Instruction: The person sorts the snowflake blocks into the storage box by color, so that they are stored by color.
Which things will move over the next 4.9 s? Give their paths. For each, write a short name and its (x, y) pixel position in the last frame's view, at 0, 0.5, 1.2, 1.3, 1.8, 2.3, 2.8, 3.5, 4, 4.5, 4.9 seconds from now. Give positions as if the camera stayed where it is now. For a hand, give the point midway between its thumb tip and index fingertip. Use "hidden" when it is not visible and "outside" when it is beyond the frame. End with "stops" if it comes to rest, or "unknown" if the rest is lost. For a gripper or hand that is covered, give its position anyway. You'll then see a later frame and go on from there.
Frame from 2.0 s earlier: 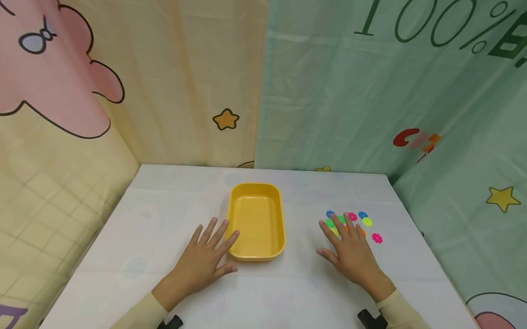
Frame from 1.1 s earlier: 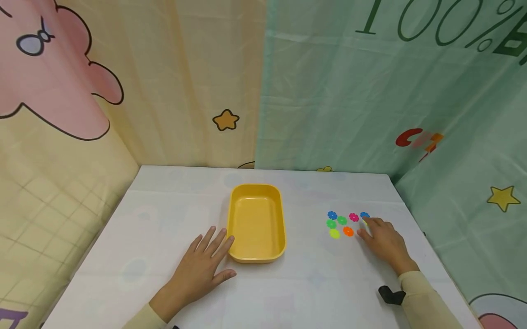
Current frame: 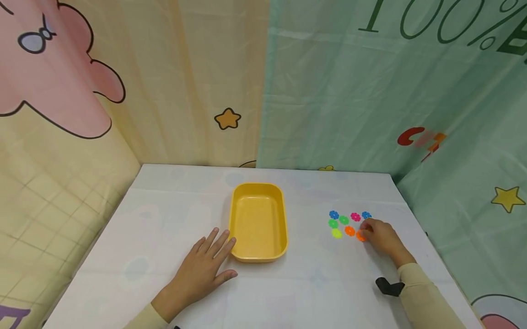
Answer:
orange snowflake block: (361, 237) (329, 209) (298, 189) (292, 187) (266, 188) (251, 194) (246, 202) stops
right hand: (361, 234) (331, 207) (299, 186) (294, 185) (267, 185) (253, 192) (249, 201) (247, 202) (248, 201) (263, 184) (310, 190)

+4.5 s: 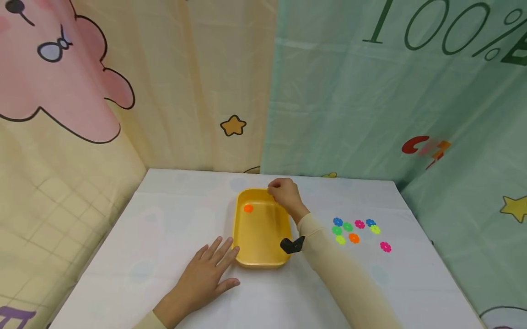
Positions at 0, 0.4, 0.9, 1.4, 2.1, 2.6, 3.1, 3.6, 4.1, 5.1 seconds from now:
orange snowflake block: (354, 239) (354, 239) (354, 239) (354, 239) (353, 239) (353, 236) (353, 236) (353, 239) (341, 226) (291, 205)
right hand: (267, 189) (314, 196) (355, 211) (365, 221) (353, 234) (351, 237) (352, 240) (353, 234) (340, 221) (288, 199)

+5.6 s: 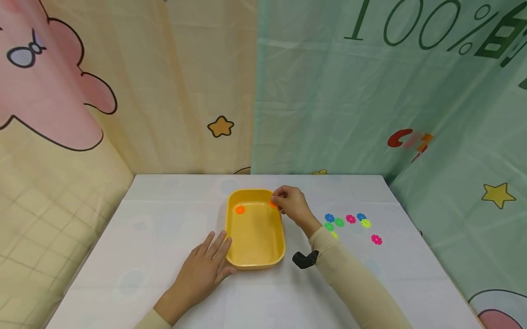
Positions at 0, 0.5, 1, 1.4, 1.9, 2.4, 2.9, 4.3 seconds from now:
orange snowflake block: (274, 204) (271, 204) (265, 203) (257, 201) (253, 204) (249, 209) stops
right hand: (270, 199) (267, 200) (263, 199) (257, 197) (252, 201) (253, 205) (254, 206) (302, 204)

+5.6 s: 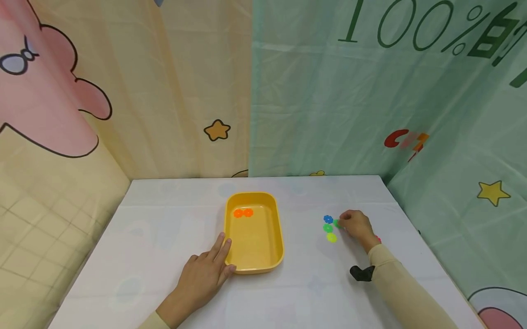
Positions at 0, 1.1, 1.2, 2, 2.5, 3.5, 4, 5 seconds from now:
green snowflake block: (338, 223) (338, 223) (338, 224) (316, 211) (293, 203) (262, 204) (252, 212) (242, 224)
right hand: (340, 222) (340, 227) (340, 227) (316, 208) (293, 200) (263, 202) (252, 210) (243, 221)

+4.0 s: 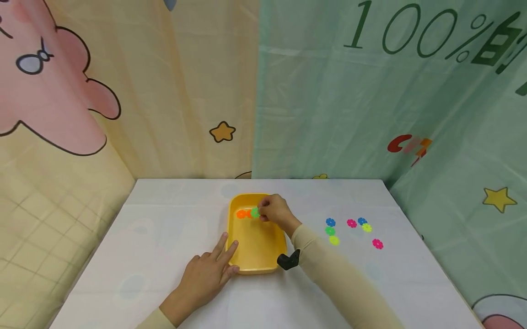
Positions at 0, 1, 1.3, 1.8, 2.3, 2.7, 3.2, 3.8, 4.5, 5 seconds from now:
green snowflake block: (256, 213) (245, 225) (243, 224) stops
right hand: (256, 211) (246, 222) (245, 221) (244, 223) (244, 222) (242, 219) (264, 210) (318, 207) (337, 224) (332, 229)

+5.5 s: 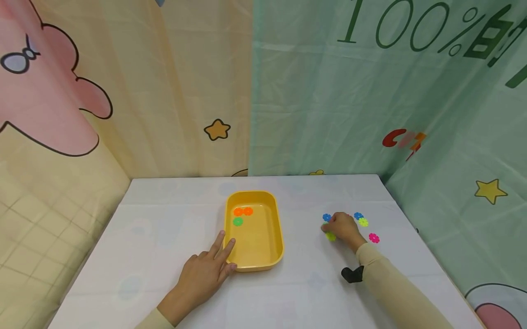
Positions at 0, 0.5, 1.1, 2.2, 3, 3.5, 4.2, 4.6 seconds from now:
green snowflake block: (326, 227) (325, 225) (315, 220) (279, 199) (257, 197) (251, 202) (248, 216) (247, 220)
right hand: (326, 229) (325, 227) (316, 217) (281, 195) (259, 195) (252, 200) (250, 213) (250, 218)

